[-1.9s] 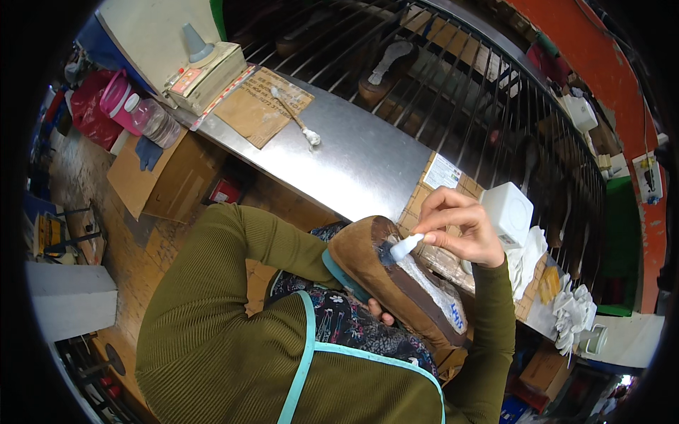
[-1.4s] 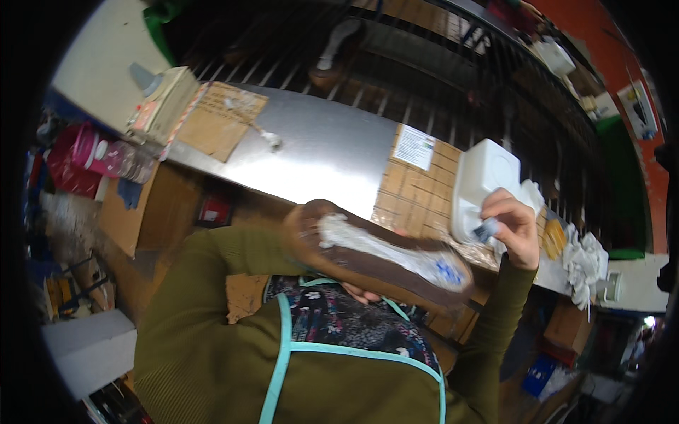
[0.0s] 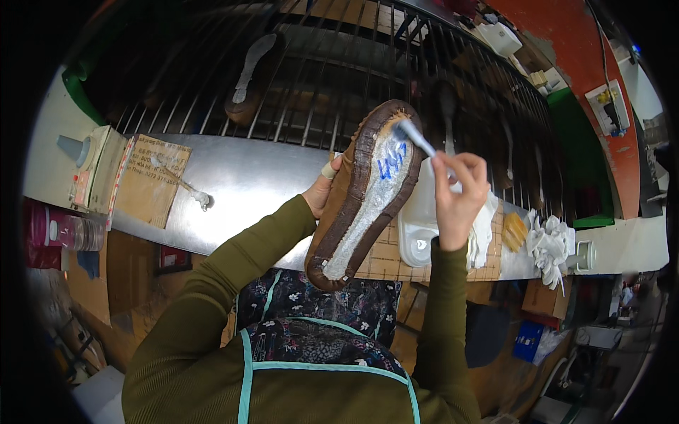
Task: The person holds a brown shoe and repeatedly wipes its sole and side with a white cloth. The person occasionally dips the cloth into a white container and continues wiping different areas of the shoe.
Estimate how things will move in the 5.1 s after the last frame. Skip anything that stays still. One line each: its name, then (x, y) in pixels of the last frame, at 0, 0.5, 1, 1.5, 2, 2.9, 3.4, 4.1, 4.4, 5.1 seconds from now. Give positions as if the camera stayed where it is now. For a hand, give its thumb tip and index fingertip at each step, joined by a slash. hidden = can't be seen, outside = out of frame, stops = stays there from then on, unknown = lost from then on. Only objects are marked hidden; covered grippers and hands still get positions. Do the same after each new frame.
brown shoe with blue 44.5 marking: (364, 196) (360, 195) (361, 195) (361, 194) (361, 197) (364, 198) (362, 193) (341, 113) (342, 92) (345, 72)
white toothbrush-style glue brush: (429, 149) (412, 184) (439, 129) (426, 185) (406, 212) (428, 135) (425, 273) (435, 268) stops
left hand: (339, 150)/(377, 161) (338, 148)/(377, 160) (341, 150)/(379, 162) (339, 145)/(377, 158) (342, 142)/(380, 156) (345, 143)/(379, 153) (331, 139)/(371, 153) (320, 106)/(347, 110) (310, 93)/(327, 95) (344, 137)/(370, 135)
right hand: (433, 164)/(441, 157) (417, 195)/(425, 185) (441, 144)/(447, 140) (431, 197)/(438, 189) (411, 224)/(419, 216) (430, 155)/(436, 151) (424, 288)/(433, 283) (477, 291)/(493, 282) (487, 281)/(502, 271) (412, 145)/(436, 128)

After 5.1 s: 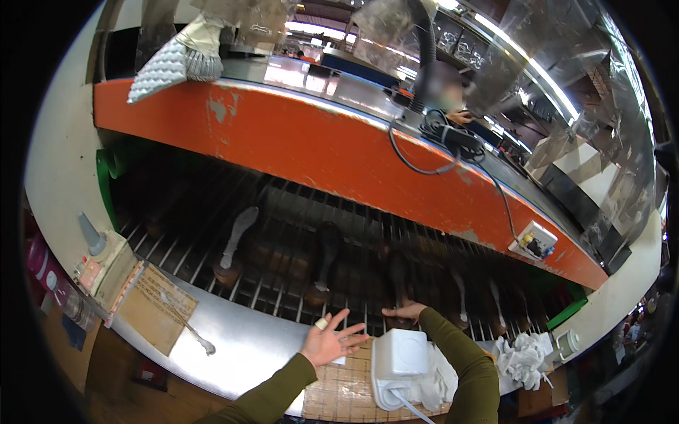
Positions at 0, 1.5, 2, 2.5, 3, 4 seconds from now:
brown shoe with plain white underside: (400, 284) (294, 355) (299, 380) (338, 384) (364, 386) (360, 399)
white toothbrush-style glue brush: (412, 407) (405, 399) (409, 398) (408, 406) (395, 418) (416, 345)
left hand: (328, 313)/(348, 310) (297, 402)/(285, 336) (308, 385)/(286, 344) (320, 388)/(314, 364) (353, 378)/(352, 377) (348, 397)/(349, 402)
right hand: (384, 314)/(404, 295) (409, 404)/(416, 398) (416, 403)/(418, 402) (413, 411)/(408, 412) outside/(406, 418) (417, 357)/(425, 349)

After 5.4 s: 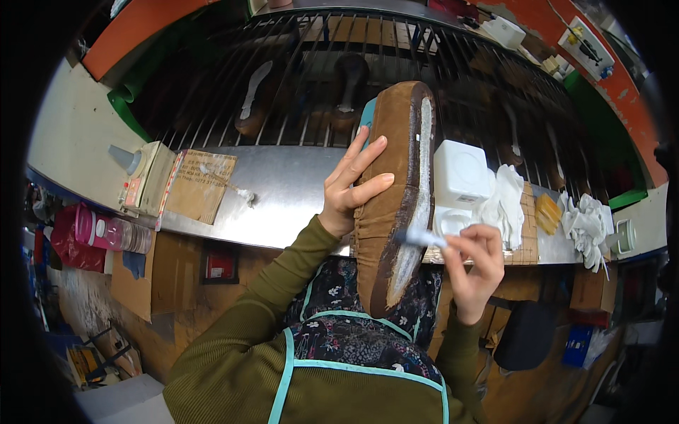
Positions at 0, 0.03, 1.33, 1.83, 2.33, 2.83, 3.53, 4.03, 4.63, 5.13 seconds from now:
brown shoe with plain white underside: (395, 199) (396, 197) (386, 192) (386, 188) (401, 174) (427, 177) (421, 186) (410, 235) (343, 204) (343, 196)
white toothbrush-style glue brush: (437, 242) (443, 230) (430, 262) (435, 231) (455, 242) (484, 216) (468, 169) (457, 241) (472, 234) (472, 247)
left hand: (393, 189)/(390, 176) (393, 188)/(391, 176) (392, 191)/(389, 161) (388, 184)/(389, 155) (392, 163)/(396, 130) (414, 175)/(421, 126) (400, 256)/(425, 180) (392, 299)/(422, 264) (295, 159)/(333, 135) (290, 159)/(359, 159)
right hand: (439, 250)/(449, 235) (442, 241)/(452, 227) (432, 270)/(438, 259) (441, 239)/(445, 229) (456, 249)/(461, 238) (483, 225)/(491, 212) (466, 180)/(475, 162) (460, 235)/(462, 223) (478, 242)/(480, 239) (478, 250)/(474, 256)

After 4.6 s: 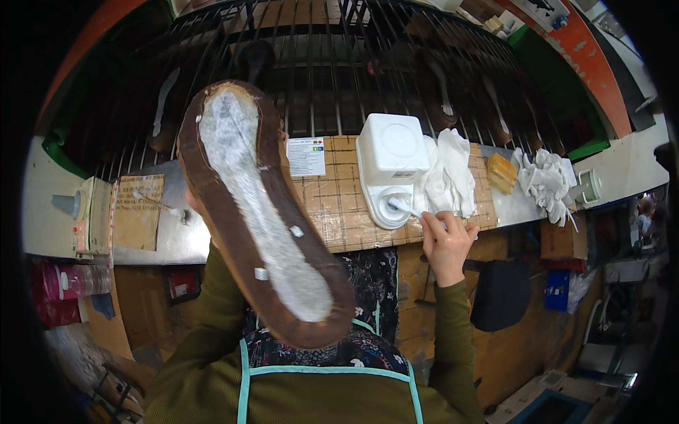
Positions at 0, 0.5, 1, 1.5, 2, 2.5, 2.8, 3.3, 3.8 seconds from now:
brown shoe with plain white underside: (263, 214) (263, 204) (332, 194) (321, 199) (321, 200) (324, 212) (326, 220) (306, 215) (299, 215)
white toothbrush-style glue brush: (417, 213) (421, 225) (382, 205) (366, 148) (369, 148) (374, 189) (388, 183) (357, 248) (345, 195)
left hand: (201, 181)/(241, 141) (201, 179)/(274, 159) (304, 209)/(325, 166) (311, 238)/(313, 171) (305, 231)/(316, 168) (300, 198)/(328, 167) (299, 196)/(332, 177) (277, 189)/(306, 177) (281, 202)/(295, 172)
right hand: (426, 220)/(427, 217) (428, 227)/(425, 234) (391, 217)/(400, 202) (374, 160)/(379, 149) (376, 157)/(380, 144) (380, 197)/(384, 183) (394, 191)/(396, 178) (364, 256)/(366, 246) (355, 206)/(358, 193)

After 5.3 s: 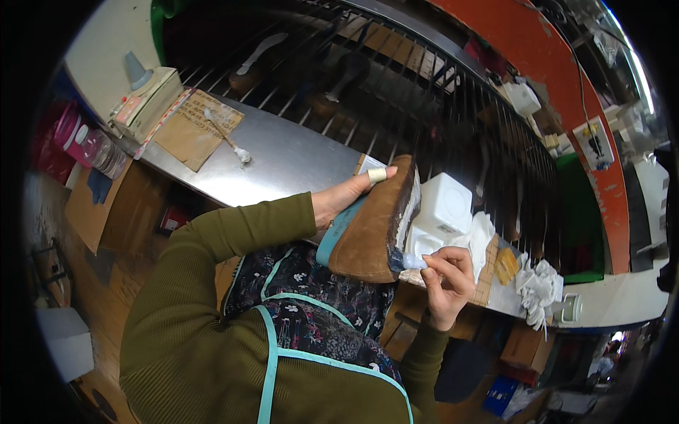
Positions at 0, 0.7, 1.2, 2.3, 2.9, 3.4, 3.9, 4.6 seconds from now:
brown shoe with plain white underside: (376, 225) (326, 270) (346, 293) (389, 183) (390, 198) (397, 202) stops
white toothbrush-style glue brush: (420, 263) (363, 236) (357, 224) (438, 269) (459, 232) (430, 217) (443, 181) (443, 196)
left hand: (395, 167)/(403, 195) (341, 285)/(365, 289) (354, 243)/(371, 305) (375, 138)/(400, 162) (375, 152)/(402, 178) (382, 155)/(408, 180) (388, 155)/(411, 178) (390, 148)/(413, 176)
right hand: (416, 267)/(424, 256) (356, 237)/(353, 218) (358, 226)/(355, 211) (444, 274)/(448, 274) (460, 236)/(464, 232) (433, 222)/(440, 211) (447, 191)/(453, 184) (443, 213)/(452, 204)

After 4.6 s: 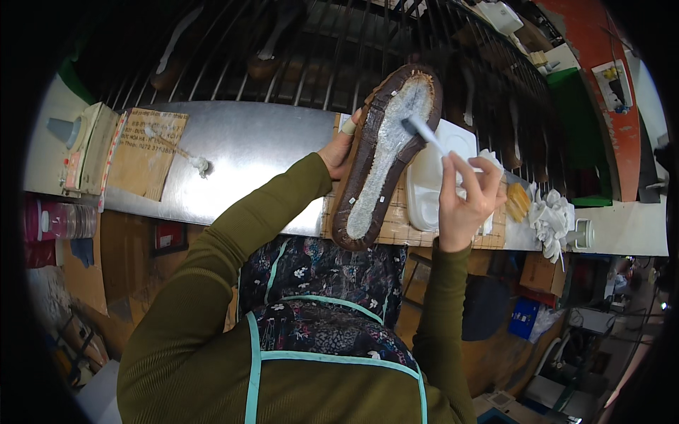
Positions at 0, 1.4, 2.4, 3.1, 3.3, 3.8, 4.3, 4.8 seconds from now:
white toothbrush-style glue brush: (438, 146) (437, 232) (442, 237) stops
white cloth: (490, 170) (490, 170) (484, 180) (485, 177) (484, 175) (486, 180) (486, 183) (485, 185)
right hand: (441, 169)/(451, 158) (459, 223)/(463, 216) (479, 171)/(486, 170) (478, 172)/(487, 170) (482, 174)/(487, 163) (487, 195)/(502, 177) (488, 191)/(492, 183) (485, 217)/(488, 216)

